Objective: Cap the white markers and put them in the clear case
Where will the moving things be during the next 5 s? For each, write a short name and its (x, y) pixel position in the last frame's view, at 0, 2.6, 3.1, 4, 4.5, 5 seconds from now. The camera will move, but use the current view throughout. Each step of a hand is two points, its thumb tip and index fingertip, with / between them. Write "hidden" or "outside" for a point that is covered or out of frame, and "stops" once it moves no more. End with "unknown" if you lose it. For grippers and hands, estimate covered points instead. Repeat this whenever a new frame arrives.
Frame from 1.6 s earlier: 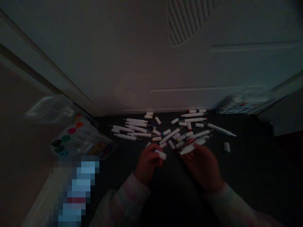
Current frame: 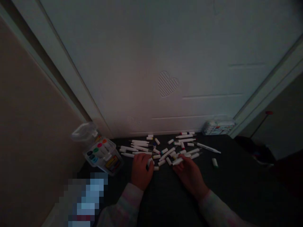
white marker with green tip: hidden (209, 147) (209, 148) (183, 140) (185, 144) (207, 126)
white marker: (185, 159) (191, 157) stops
right hand: (181, 155)/(181, 159) (204, 145)/(202, 144) (203, 145)/(202, 146) (181, 144)/(182, 139) (180, 132)/(179, 136) (204, 117)/(204, 122)

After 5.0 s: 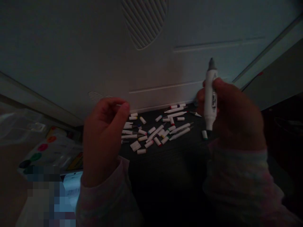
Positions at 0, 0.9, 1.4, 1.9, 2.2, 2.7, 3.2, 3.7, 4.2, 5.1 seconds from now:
white marker with green tip: (211, 98) hidden hidden hidden (207, 96) (201, 105) (208, 100) (207, 102) (210, 108) (202, 115)
white cap with green end: hidden hidden hidden (161, 123) (158, 115) (162, 126) (156, 119) (160, 118) (164, 121) (171, 128)
left hand: (129, 104)/(129, 105) (165, 138)/(165, 139) (168, 135)/(171, 129) (162, 128)/(165, 119) (160, 124)/(160, 109) (168, 132)/(163, 118) (162, 122)/(151, 116) (167, 122)/(155, 118) (167, 128)/(162, 120) (174, 132)/(173, 128)

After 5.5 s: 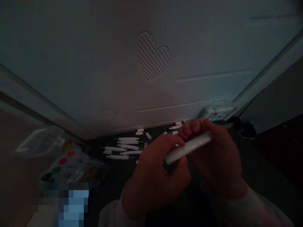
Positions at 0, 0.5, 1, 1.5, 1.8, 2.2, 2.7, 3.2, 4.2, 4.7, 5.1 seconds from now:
white marker with green tip: (199, 142) (199, 147) (201, 149) (201, 149) (202, 152) (195, 155) (199, 162) (195, 165) (197, 157) stops
white cap with green end: (175, 155) (173, 161) (171, 165) (171, 166) (174, 168) (159, 169) (167, 173) (165, 173) (160, 166) (161, 170) (176, 177)
left hand: (180, 157)/(185, 150) (190, 158)/(187, 150) (189, 159)/(187, 153) (189, 161)/(188, 156) (191, 164)/(193, 156) (151, 150)/(174, 143) (159, 159)/(173, 124) unknown
right hand: (205, 119)/(202, 134) (207, 134)/(206, 144) (215, 152)/(210, 148) (216, 146)/(210, 147) (221, 128)/(210, 155) (201, 134)/(186, 157) (210, 138)/(201, 166) (202, 144)/(196, 167) (198, 139)/(191, 159) (198, 139)/(193, 160) (202, 130)/(202, 154)

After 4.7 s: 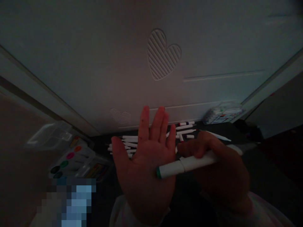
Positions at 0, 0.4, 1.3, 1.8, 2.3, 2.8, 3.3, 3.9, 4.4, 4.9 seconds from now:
white marker with green tip: (206, 159) (207, 159) (223, 146) (224, 147) (223, 149) (214, 163) (208, 161) stops
white cap with green end: (169, 170) (185, 177) (205, 159) (205, 159) (202, 160) (174, 171) stops
left hand: (116, 135)/(148, 106) (107, 136)/(146, 105) (121, 136)/(163, 107) unknown
right hand: (209, 140)/(204, 161) (213, 130)/(214, 155) (227, 120)/(229, 141) (229, 121)/(229, 143) (231, 122)/(230, 146) (204, 144)/(199, 166) (195, 141)/(202, 162) (205, 140)/(205, 165) (200, 141)/(203, 163) (198, 141)/(199, 165)

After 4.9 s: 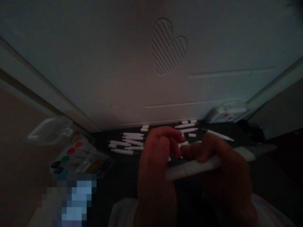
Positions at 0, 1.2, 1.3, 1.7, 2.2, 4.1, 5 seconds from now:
white marker with green tip: (212, 163) (207, 159) (207, 160) (207, 160) (207, 158) (179, 147) (195, 149)
white cap with green end: (176, 173) (172, 168) (172, 169) (172, 169) (175, 169) (166, 155) (173, 160)
left hand: (163, 136)/(183, 137) (158, 135)/(183, 143) (160, 136)/(184, 145) (162, 138)/(184, 143) (165, 140)/(184, 147) (152, 129)/(177, 138) (153, 135)/(178, 144)
right hand: (202, 140)/(204, 165) (187, 150)/(197, 160) (189, 150)/(199, 161) (200, 139)/(200, 161) (201, 137)/(201, 161) unknown

